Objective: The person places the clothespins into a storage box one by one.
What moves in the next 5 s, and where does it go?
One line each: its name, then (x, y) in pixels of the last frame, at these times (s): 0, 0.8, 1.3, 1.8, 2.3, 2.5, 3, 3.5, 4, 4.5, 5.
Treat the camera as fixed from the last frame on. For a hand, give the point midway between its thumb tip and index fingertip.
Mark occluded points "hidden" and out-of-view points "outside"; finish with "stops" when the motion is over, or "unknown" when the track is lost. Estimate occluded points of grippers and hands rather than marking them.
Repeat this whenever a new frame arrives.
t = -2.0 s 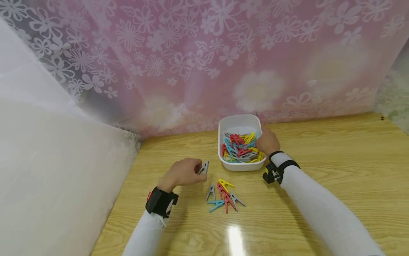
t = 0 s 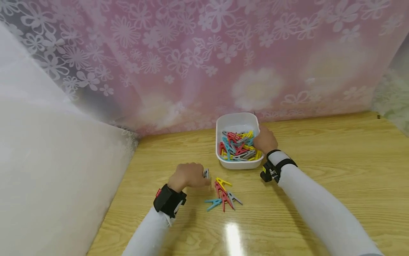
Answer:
yellow clothespin: (222, 183) (222, 183) (224, 181) (223, 183) (223, 182) (224, 181) (236, 130) hidden hidden hidden hidden
gray clothespin: (233, 198) (233, 198) (233, 198) (233, 198) (233, 198) (233, 198) (233, 198) (233, 198) (235, 198) (238, 199) (234, 134)
left hand: (207, 180) (227, 146) (225, 180) (227, 185) (229, 186) (228, 183) (242, 136) (238, 177) (239, 201) (243, 201) (244, 142)

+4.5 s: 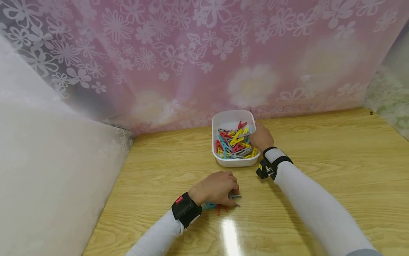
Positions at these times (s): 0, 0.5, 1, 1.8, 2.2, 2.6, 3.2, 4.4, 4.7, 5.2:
gray clothespin: (235, 198) (230, 133) hidden hidden hidden hidden hidden hidden hidden hidden
red clothespin: (220, 209) (220, 209) (220, 209) (219, 205) (225, 186) (229, 131) hidden hidden hidden hidden
red clothespin: (214, 193) (214, 193) (214, 193) (214, 193) (214, 193) (214, 193) (214, 193) (217, 159) (226, 131) hidden
left hand: (239, 200) (240, 140) (223, 159) (225, 206) (232, 187) (237, 135) (220, 170) (225, 165) (234, 137) (219, 148)

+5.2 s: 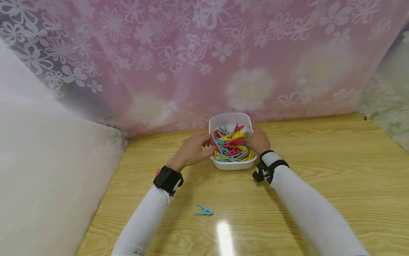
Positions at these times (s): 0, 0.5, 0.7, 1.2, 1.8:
blue clothespin: (205, 211) (205, 211) (206, 209) (210, 185) (228, 143)
left hand: (217, 150) (203, 209) (203, 208) (207, 185) (227, 139)

